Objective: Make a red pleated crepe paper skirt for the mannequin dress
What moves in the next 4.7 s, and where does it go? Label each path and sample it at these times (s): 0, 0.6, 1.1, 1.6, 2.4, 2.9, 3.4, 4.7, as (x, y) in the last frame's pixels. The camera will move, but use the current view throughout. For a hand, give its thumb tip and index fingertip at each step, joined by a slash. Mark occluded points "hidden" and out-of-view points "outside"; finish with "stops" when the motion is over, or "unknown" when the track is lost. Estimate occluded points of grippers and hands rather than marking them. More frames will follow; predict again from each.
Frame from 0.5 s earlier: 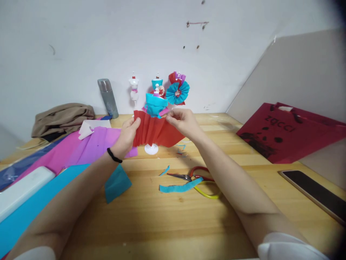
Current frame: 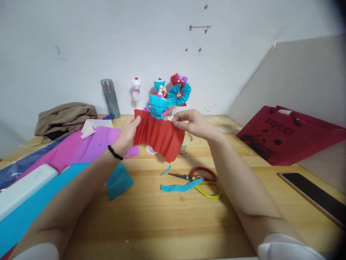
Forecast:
red pleated crepe paper: (159, 135) (164, 146) (166, 143) (160, 144) (158, 142) (161, 144) (168, 153) (118, 136)
left hand: (144, 114)/(144, 120) (156, 121)/(159, 128) (145, 121)/(147, 122) (143, 120)/(147, 120) (144, 122)/(148, 121) (147, 123)/(148, 124) (159, 139)/(158, 144) unknown
right hand: (172, 124)/(174, 127) (170, 147)/(167, 145) (173, 138)/(174, 137) (167, 138)/(166, 134) (170, 138)/(177, 138) (172, 134)/(175, 131) (158, 142)/(163, 137) (160, 136)/(156, 115)

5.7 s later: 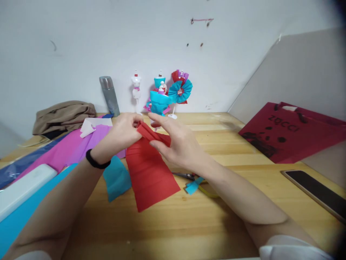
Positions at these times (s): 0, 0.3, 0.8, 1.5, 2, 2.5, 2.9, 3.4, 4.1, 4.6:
red pleated crepe paper: (149, 166) (150, 157) (134, 146) (115, 161) (118, 161) (122, 165) (123, 164) (127, 153) (131, 146) (133, 146)
left hand: (149, 132)/(146, 133) (153, 135)/(157, 136) (143, 123)/(142, 121) (126, 122)/(127, 119) (141, 134)/(147, 111) (149, 131)/(145, 136) (145, 134)/(137, 140) (139, 125)/(131, 131) (146, 118)/(143, 122) (148, 119)/(144, 124)
right hand: (152, 142)/(142, 121) (162, 121)/(164, 125) (168, 117)/(171, 115) (157, 132)/(162, 133) (154, 136)/(159, 136) (151, 131)/(158, 128) (159, 130)/(154, 121) (168, 127)/(164, 118) (172, 120)/(168, 115) (171, 119)/(167, 117)

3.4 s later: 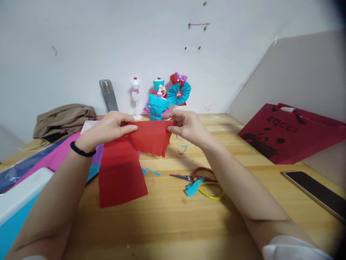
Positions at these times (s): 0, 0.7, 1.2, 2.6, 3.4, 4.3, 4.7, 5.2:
red pleated crepe paper: (127, 155) (131, 149) (132, 148) (153, 131) (196, 166) (196, 173) (186, 159) (165, 148)
left hand: (138, 128)/(130, 134) (145, 120)/(143, 125) (147, 121)/(144, 126) unknown
right hand: (167, 129)/(163, 121) (171, 122)/(167, 117) (170, 121)/(167, 119) (166, 141)/(157, 131) (182, 137)/(181, 137) (183, 132)/(178, 134) (179, 137)/(180, 139) (176, 134)/(176, 136)

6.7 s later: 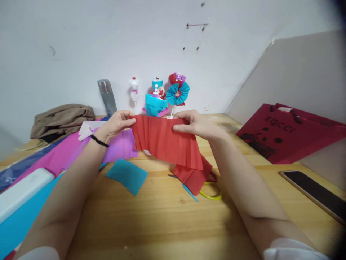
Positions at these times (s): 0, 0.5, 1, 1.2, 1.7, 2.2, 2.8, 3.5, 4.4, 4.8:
red pleated crepe paper: (172, 144) (172, 145) (169, 146) (168, 147) (168, 146) (167, 146) (166, 145) (165, 145) stops
mini mannequin with teal paper bodice: (156, 107) (156, 107) (156, 107) (156, 107) (156, 107) (156, 107) (152, 108) (153, 111) stops
left hand: (138, 122)/(134, 120) (141, 116)/(139, 116) (145, 115)/(143, 116) (146, 116)/(144, 117) (147, 114)/(144, 116) (144, 114)/(143, 116) (145, 114)/(144, 115) (150, 119)/(146, 118) (153, 121)/(145, 123) (152, 124)/(148, 123)
right hand: (174, 131)/(174, 128) (171, 124)/(173, 123) (166, 121)/(167, 124) (164, 121)/(163, 121) (163, 118)/(162, 120) (159, 115)/(161, 119) (159, 114)/(163, 119) (156, 118)/(158, 121) (154, 120)/(150, 122) (154, 122)/(149, 122)

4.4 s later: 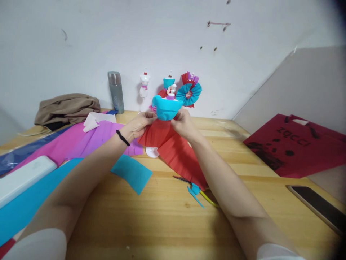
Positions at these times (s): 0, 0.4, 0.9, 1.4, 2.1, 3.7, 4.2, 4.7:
red pleated crepe paper: (172, 147) (173, 147) (173, 145) (174, 146) (168, 142) (159, 137) (156, 131) (154, 131)
mini mannequin with teal paper bodice: (167, 110) (165, 110) (165, 106) (165, 104) (154, 101) (143, 94) (139, 86) (134, 91)
left hand: (164, 119)/(155, 120) (163, 122)/(158, 120) (160, 109)/(159, 112) (162, 119)/(162, 114) (149, 112)/(153, 112) (148, 100)/(142, 106) (140, 96)/(138, 104) (127, 99)/(133, 105)

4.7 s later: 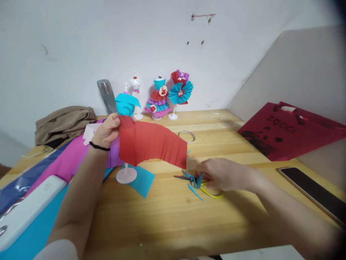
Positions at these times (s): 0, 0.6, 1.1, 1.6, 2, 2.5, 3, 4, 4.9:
red pleated crepe paper: (150, 142) (157, 145) (158, 147) (160, 147) (165, 147) stops
mini mannequin with teal paper bodice: (126, 108) (148, 114) (151, 115) (150, 113) (156, 115) (165, 119) (167, 118) (165, 119) (162, 117)
left hand: (121, 118)/(128, 119) (147, 127)/(150, 122) (153, 126)/(149, 126) (152, 124)/(147, 126) (159, 126)/(155, 126) (167, 130)/(160, 129) (156, 134)/(155, 133) (157, 130)/(154, 122) (162, 134)/(160, 128)
right hand: (213, 185)/(209, 189) (164, 129)/(160, 118) (159, 135)/(162, 136) (166, 132)/(173, 136) (161, 134)/(160, 126) (161, 134)/(159, 129) (162, 134)/(160, 128) (161, 135)/(157, 129) (158, 134)/(159, 129)

